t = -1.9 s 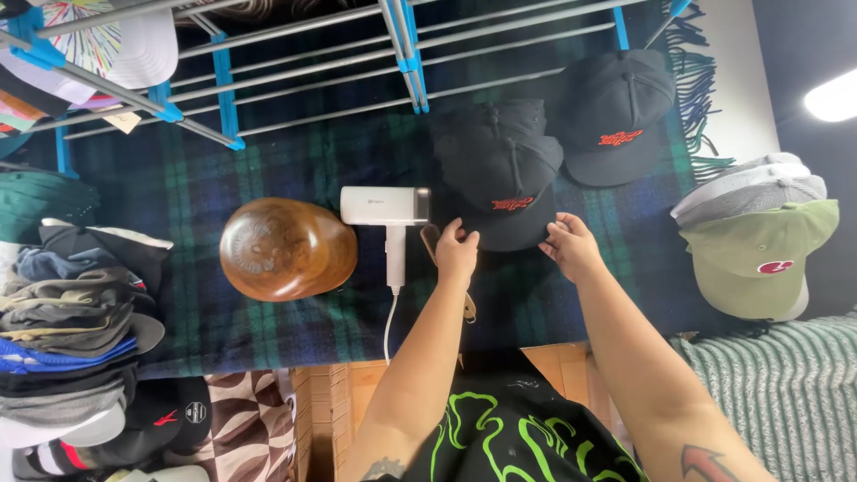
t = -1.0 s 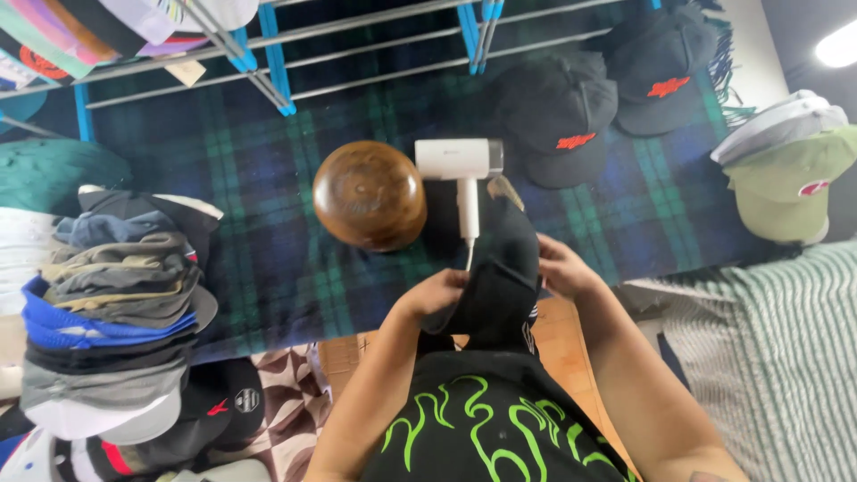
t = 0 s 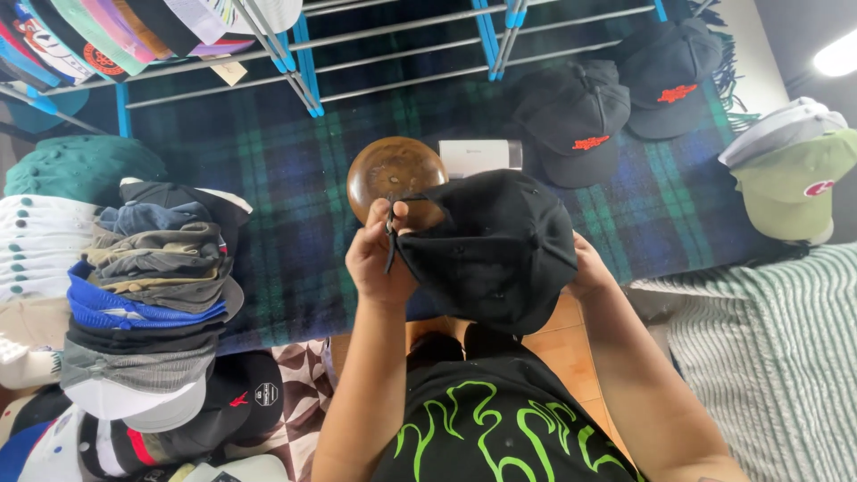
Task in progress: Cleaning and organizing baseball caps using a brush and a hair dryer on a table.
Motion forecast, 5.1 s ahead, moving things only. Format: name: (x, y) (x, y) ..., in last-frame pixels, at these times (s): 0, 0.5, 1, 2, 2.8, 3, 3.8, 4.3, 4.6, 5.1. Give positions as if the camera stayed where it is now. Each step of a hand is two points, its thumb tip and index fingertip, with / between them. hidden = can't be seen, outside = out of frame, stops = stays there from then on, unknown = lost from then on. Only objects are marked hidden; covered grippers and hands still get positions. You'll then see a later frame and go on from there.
black cap with red logo: (489, 249) (461, 213) (403, 168) (412, 207) (407, 206) (410, 206) (394, 203) (390, 193) (396, 193) (406, 209)
left hand: (378, 226)/(382, 209) (369, 184)/(404, 173) (325, 139)/(325, 143) (379, 257)/(359, 234) (371, 157)/(368, 139) (387, 154)/(382, 137) (356, 194)/(345, 175) (371, 185)/(360, 165) (405, 184)/(400, 192) (394, 163)/(387, 139)
right hand: (539, 245)/(532, 220) (515, 195)/(509, 174) (466, 172)/(467, 158) (436, 253)/(447, 229) (419, 160)/(422, 142) (415, 158)/(417, 139) (424, 172)/(438, 151) (437, 202)/(451, 186) (424, 194)/(437, 165) (407, 172)/(405, 145)

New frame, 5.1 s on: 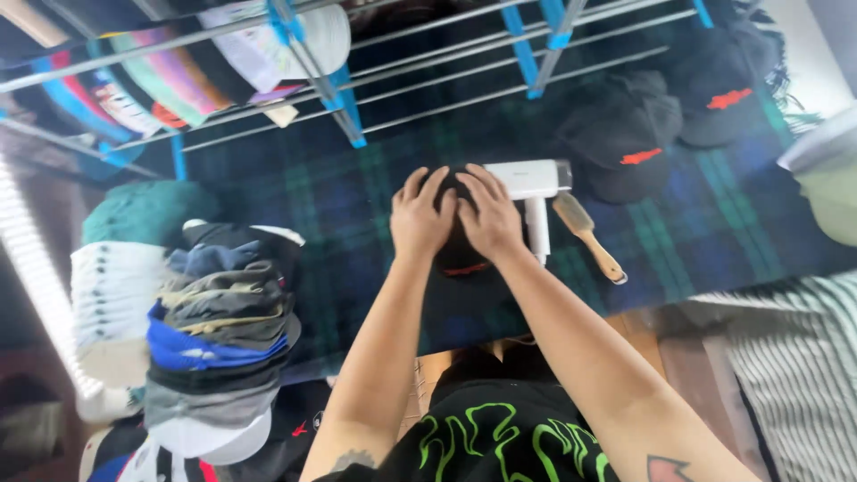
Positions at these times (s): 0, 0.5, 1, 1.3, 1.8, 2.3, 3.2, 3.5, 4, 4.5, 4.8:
black cap with red logo: (458, 234) (461, 233) (434, 230) stops
black cap with grey brim: hidden hidden hidden hidden hidden (691, 63) (761, 39) (704, 135) (681, 242) (664, 241) (729, 242)
left hand: (450, 192)/(443, 170) (455, 200)/(453, 177) (558, 199)/(560, 182) (678, 187)/(686, 174) (734, 62)/(747, 35) (750, 26)/(739, 25) outside (799, 58)/(780, 57) (710, 197)/(698, 190) (689, 190)/(683, 180) (754, 189)/(758, 180)
right hand: (463, 200)/(461, 174) (465, 193)/(460, 169) (592, 199)/(583, 193) (678, 192)/(669, 187) (743, 151)/(737, 155) (736, 134)/(729, 146) (735, 130)/(739, 134) (757, 151)/(722, 149) (695, 263)/(702, 259) (691, 270)/(681, 277) (744, 280)/(742, 278)

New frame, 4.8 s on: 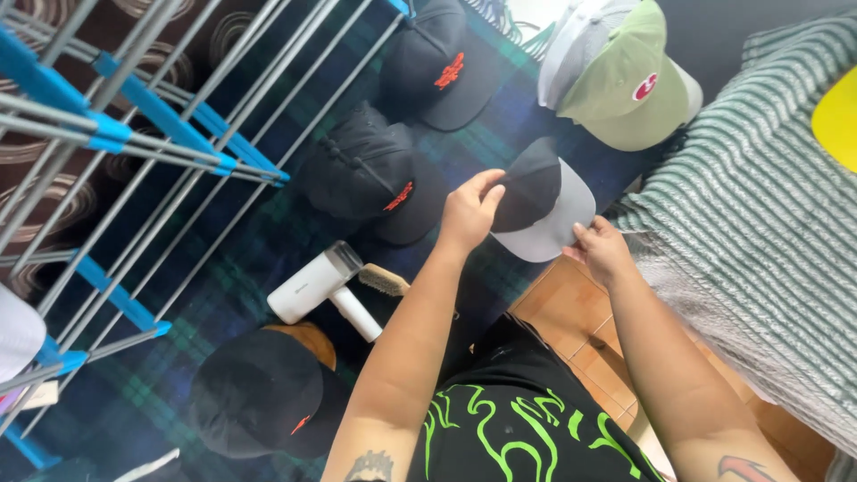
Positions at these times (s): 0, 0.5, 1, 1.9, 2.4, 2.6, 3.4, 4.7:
black cap with red logo: (264, 395) (264, 395) (264, 395) (268, 380) (275, 374) stops
black cap with grey brim: (541, 204) (563, 187) (563, 184) (555, 191) stops
wooden brush: (388, 283) (388, 283) (388, 283) (388, 283) (402, 280) (412, 273) (277, 402) (293, 322)
left hand: (499, 186)/(501, 171) (527, 162)/(528, 145) (500, 182)/(497, 162) (227, 437)/(204, 431) (226, 442)/(202, 429) (236, 438)/(206, 424) (237, 438)/(207, 423) (220, 435)/(196, 427)
right hand: (576, 227)/(577, 220) (610, 206)/(616, 200) (615, 202)/(624, 196) (261, 372)/(242, 366) (403, 292)/(395, 271) (429, 290)/(416, 265) (291, 434)/(287, 407) (324, 328)/(300, 316)

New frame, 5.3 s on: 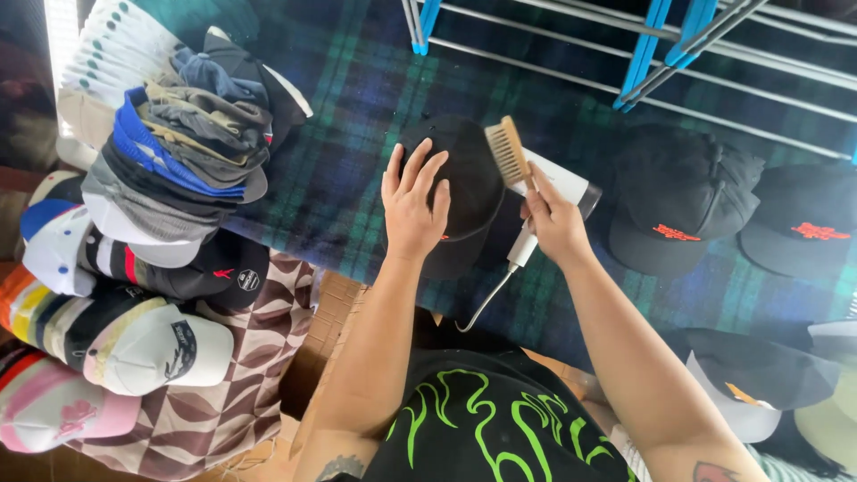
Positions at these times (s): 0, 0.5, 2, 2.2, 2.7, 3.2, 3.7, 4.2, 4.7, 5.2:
black cap with red logo: (451, 191) (445, 185) (430, 190) (428, 188) (432, 198) (429, 194) (417, 205) (421, 212) (419, 208) (420, 199)
wooden brush: (516, 163) (489, 120) (429, 106) (388, 113) (345, 152) (330, 139) (300, 161) (270, 183) (287, 150) (303, 157)
left hand: (441, 181)/(445, 155) (437, 189)/(393, 158) (407, 209)/(381, 187) (398, 211)/(382, 189) (386, 217)/(389, 202) (384, 235)/(386, 212) (380, 245)/(381, 213) (382, 247)/(381, 215) (377, 243)/(378, 213) (375, 244)/(377, 213)
right hand: (534, 192)/(529, 168) (525, 139)/(517, 117) (486, 108)/(476, 94) (459, 111)/(448, 96) (414, 139)/(409, 126) (382, 120)/(398, 128) (368, 108)/(383, 118) (333, 166)/(349, 177) (362, 144)/(376, 146) (364, 141)/(373, 141)

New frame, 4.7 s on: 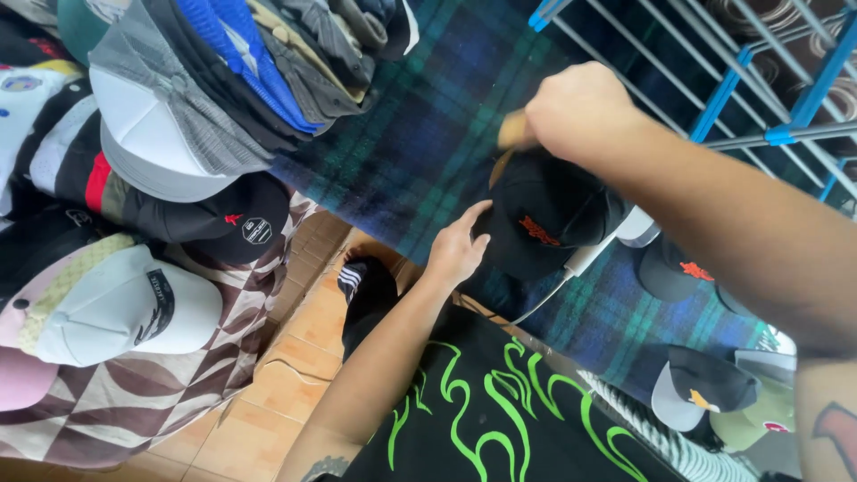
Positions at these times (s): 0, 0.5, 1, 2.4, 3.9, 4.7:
black cap with red logo: (549, 212) (558, 204) (562, 195) (597, 201) (605, 214) (590, 206)
wooden brush: (516, 130) (522, 141) (578, 92) (628, 193) (604, 254) (511, 257)
left hand: (486, 236)/(489, 202) (486, 237)/(489, 202) (486, 238)/(490, 203) (604, 171)/(589, 128) (633, 187)/(633, 159) (657, 151)/(612, 134)
right hand: (552, 137)/(561, 143) (549, 132)/(540, 130) (571, 98)/(591, 73) (637, 222)/(632, 208) (584, 284)/(600, 264) (511, 296)/(522, 258)

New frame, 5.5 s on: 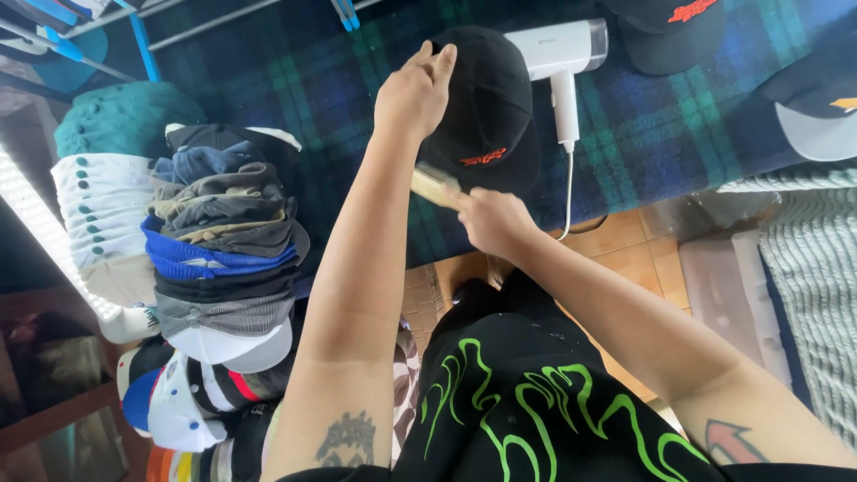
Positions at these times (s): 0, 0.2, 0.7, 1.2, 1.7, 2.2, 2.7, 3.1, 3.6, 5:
wooden brush: (443, 190) (440, 211) (483, 210) (502, 214) (519, 222) (562, 164) (546, 111) (518, 225) (502, 211) (555, 118)
left hand: (449, 49)/(450, 74) (453, 54)/(451, 53) (456, 55)/(448, 50) (454, 61)/(447, 50) (431, 182)/(435, 183) (457, 195)/(461, 206) (461, 198)/(460, 198) (463, 192)/(462, 191) (461, 195)/(465, 193) (457, 196)/(455, 194)
right hand: (464, 217)/(446, 188) (460, 223)/(442, 203) (511, 227)/(489, 204) (533, 239)/(520, 214) (535, 250)/(534, 219) (562, 202)/(570, 176) (547, 133)/(556, 116) (527, 263)/(534, 229) (508, 251)/(513, 222) (567, 148)/(569, 141)

